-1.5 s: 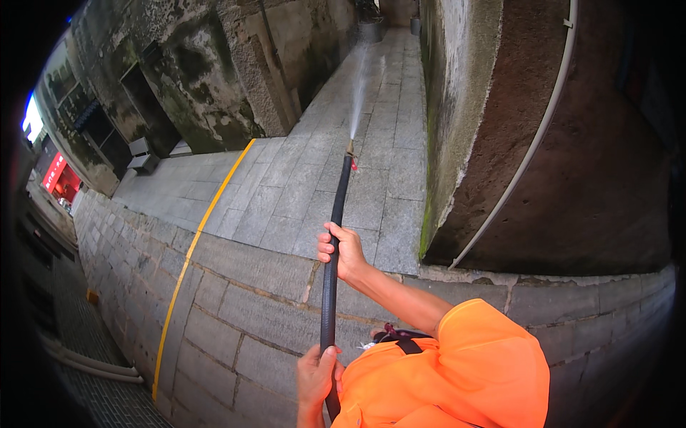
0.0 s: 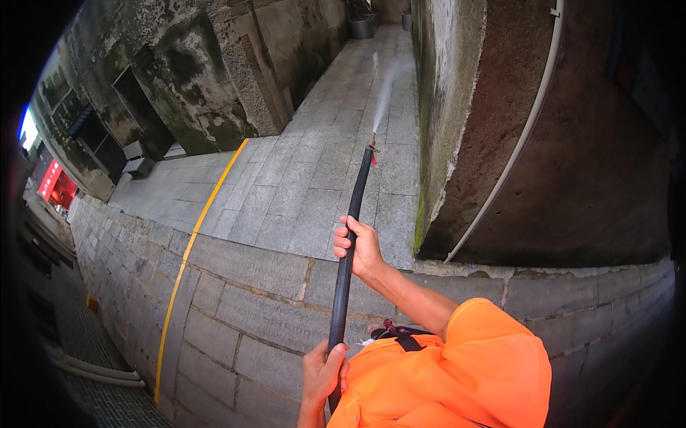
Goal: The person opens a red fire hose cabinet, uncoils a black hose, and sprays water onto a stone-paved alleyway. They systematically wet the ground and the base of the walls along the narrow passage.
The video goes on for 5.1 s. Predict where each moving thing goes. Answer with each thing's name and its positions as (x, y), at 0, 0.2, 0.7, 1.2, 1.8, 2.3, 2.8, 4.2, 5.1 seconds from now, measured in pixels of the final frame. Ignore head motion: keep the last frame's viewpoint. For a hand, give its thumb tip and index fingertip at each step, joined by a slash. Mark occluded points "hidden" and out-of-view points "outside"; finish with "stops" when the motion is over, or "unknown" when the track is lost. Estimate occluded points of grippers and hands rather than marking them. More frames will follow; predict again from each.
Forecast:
black water hose with brass nozzle: (345, 262) (342, 258) (331, 241) (331, 234) (327, 232) (325, 233) (322, 238) (306, 262) (303, 263)
right hand: (350, 216)/(343, 219) (346, 210)/(342, 215) (333, 197)/(323, 197) (332, 192)/(322, 191) (329, 190)/(319, 190) unknown

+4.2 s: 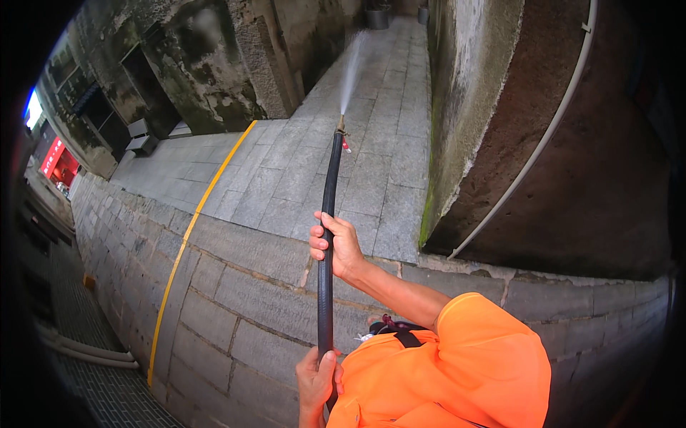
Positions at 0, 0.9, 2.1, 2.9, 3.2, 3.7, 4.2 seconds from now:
black water hose with brass nozzle: (325, 251) (321, 252) (313, 285) (321, 285) (331, 273) (339, 261) (343, 275)
left hand: (330, 352)/(338, 356) (328, 353)/(337, 355) (329, 366)/(337, 370) (337, 358)/(347, 362) (341, 345)/(347, 352) (345, 351)/(353, 354) (352, 361)/(359, 364)
right hand: (325, 213)/(318, 216) (319, 212)/(315, 216) (305, 246)/(307, 254) (319, 240)/(314, 247) (325, 219)/(326, 226) (337, 216)/(331, 219) (339, 231)/(333, 232)

